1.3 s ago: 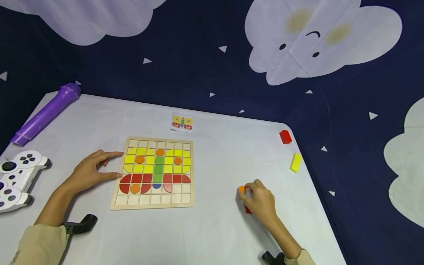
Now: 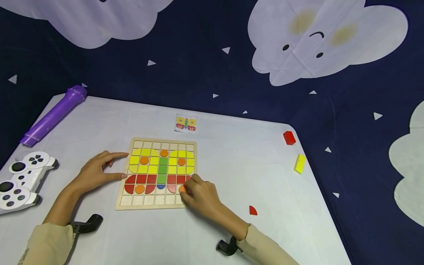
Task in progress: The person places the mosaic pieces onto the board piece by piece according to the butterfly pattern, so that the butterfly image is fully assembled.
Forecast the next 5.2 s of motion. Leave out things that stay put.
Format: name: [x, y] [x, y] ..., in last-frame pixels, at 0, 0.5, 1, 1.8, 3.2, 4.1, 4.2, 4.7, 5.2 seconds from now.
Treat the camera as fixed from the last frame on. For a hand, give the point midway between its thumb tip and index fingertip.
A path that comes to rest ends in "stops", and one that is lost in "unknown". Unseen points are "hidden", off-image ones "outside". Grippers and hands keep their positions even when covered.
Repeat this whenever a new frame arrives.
red quarter-circle mosaic piece: [253, 211] [253, 211] [253, 211] [253, 211] [257, 206] [245, 199] [238, 197] [207, 190] hidden
right hand: [185, 191] [182, 190] [192, 194] [239, 212] [257, 210] [243, 203] [237, 201] [206, 193] unknown

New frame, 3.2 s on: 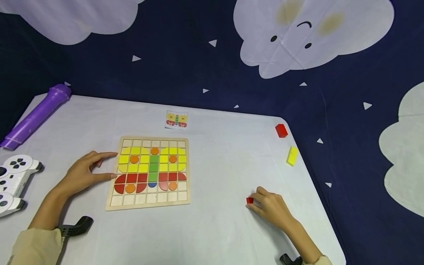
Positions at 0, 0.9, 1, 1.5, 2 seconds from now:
red quarter-circle mosaic piece: [250, 200] [237, 194] [230, 192] [198, 187] hidden
right hand: [250, 204] [236, 198] [230, 196] [198, 189] unknown

